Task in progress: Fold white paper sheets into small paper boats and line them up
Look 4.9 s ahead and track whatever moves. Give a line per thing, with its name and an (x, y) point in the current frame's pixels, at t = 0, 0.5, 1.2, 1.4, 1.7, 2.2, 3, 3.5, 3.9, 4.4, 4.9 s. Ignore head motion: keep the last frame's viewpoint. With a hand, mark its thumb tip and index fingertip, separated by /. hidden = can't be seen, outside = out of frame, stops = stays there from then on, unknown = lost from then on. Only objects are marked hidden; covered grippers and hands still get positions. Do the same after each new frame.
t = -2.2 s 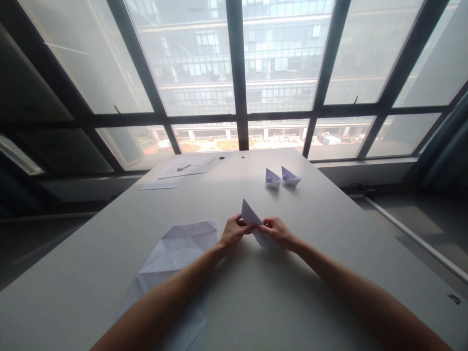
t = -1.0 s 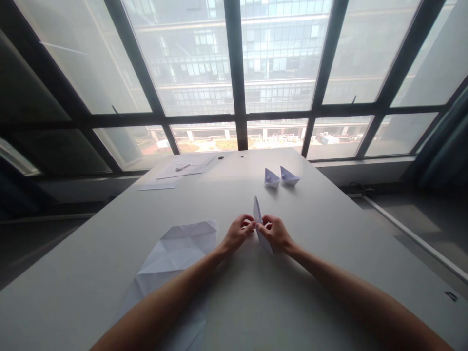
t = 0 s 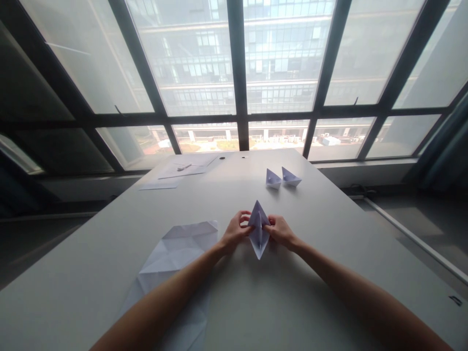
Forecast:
white paper boat: (258, 229) (259, 229) (260, 230) (260, 231) (260, 230) (259, 229) (261, 223) (260, 221) (300, 177) (307, 170) (306, 173)
left hand: (257, 226)/(251, 216) (259, 229)/(257, 218) (257, 227)/(258, 222) (257, 227)/(258, 226) (256, 228)/(257, 227) (257, 227)/(257, 228) (242, 215)/(246, 216) (243, 216)/(245, 216) (243, 218)/(243, 216) (242, 220)/(242, 219) (242, 221)/(244, 220)
right hand: (262, 228)/(263, 228) (266, 228)/(269, 228) (266, 227)/(263, 220) (266, 228)/(262, 221) (267, 229)/(263, 222) (263, 227)/(262, 221) (270, 215)/(272, 222) (265, 222)/(268, 226) (305, 179)/(308, 183) (312, 174)/(313, 176) (312, 172)/(314, 175)

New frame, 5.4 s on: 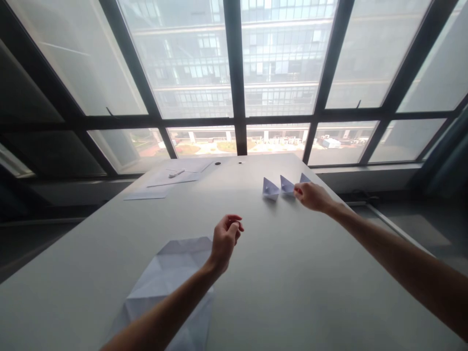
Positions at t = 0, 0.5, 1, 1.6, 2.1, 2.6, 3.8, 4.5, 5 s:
creased white paper sheet: (173, 284) (184, 297) (260, 285) (269, 275) (270, 276) (271, 275) (270, 274) (269, 276) (270, 272)
left hand: (238, 225)/(240, 220) (177, 280)/(190, 261) (251, 276)/(250, 244) (259, 270)/(260, 241) unknown
right hand: (295, 193)/(298, 198) (215, 280)/(213, 269) (254, 258)/(252, 240) (267, 254)/(266, 233) (268, 259)/(262, 239) (271, 252)/(267, 235) unknown

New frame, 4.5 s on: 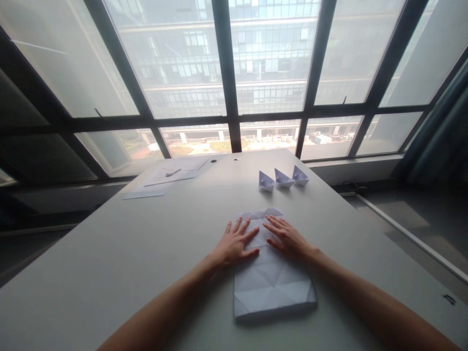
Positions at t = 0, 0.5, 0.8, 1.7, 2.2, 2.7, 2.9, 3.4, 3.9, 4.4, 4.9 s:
right hand: (269, 239)/(263, 223) (274, 230)/(275, 217) (279, 227)/(277, 215) unknown

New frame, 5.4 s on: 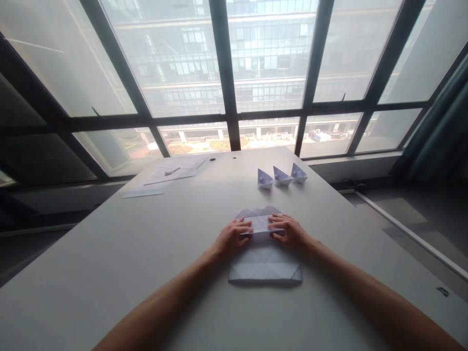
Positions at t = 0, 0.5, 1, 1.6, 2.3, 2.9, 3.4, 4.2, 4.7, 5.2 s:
creased white paper sheet: (263, 244) (263, 237) (263, 230) (263, 219) (264, 222) (262, 233) (259, 239) (261, 238) (266, 237) (266, 238)
left hand: (248, 238)/(254, 232) (247, 227)/(248, 225) (242, 219)/(247, 218) (242, 220)/(246, 217) (242, 223)/(247, 218) (254, 240)/(259, 238) (255, 245)/(263, 231) (256, 244)/(259, 226) (254, 246)/(262, 235) (254, 246)/(262, 235)
right hand: (273, 235)/(267, 228) (274, 225)/(272, 226) (280, 214)/(282, 204) (284, 210)/(284, 211) (286, 213)/(285, 211) (270, 232)/(264, 226) (266, 240)/(259, 225) (267, 239)/(262, 221) (281, 219)/(277, 210) (279, 220)/(272, 211)

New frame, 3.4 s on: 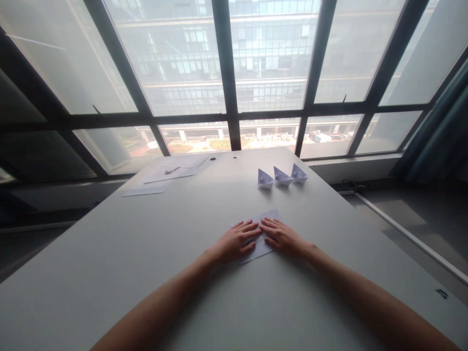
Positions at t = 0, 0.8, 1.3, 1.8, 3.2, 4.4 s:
right hand: (266, 240)/(258, 225) (266, 239)/(261, 222) (281, 219)/(277, 210) (279, 220)/(271, 211) (264, 238)/(261, 220) unknown

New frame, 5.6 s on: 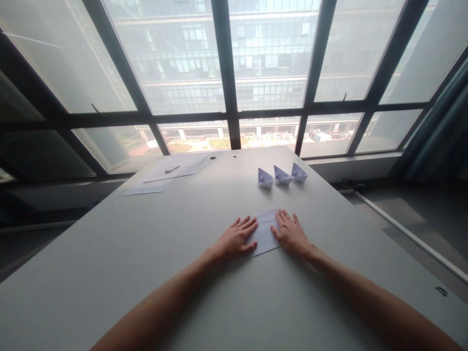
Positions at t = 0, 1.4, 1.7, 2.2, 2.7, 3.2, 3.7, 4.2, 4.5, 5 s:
creased white paper sheet: (263, 235) (263, 232) (265, 232) (267, 231) (269, 228) (254, 234) (256, 235) (257, 236) stops
right hand: (273, 227)/(277, 213) (266, 233)/(266, 217) (277, 224)/(281, 211) (282, 220)/(279, 207) (288, 205)/(284, 207) (275, 220)/(266, 228) (266, 241)/(261, 241) (265, 242)/(259, 220) stops

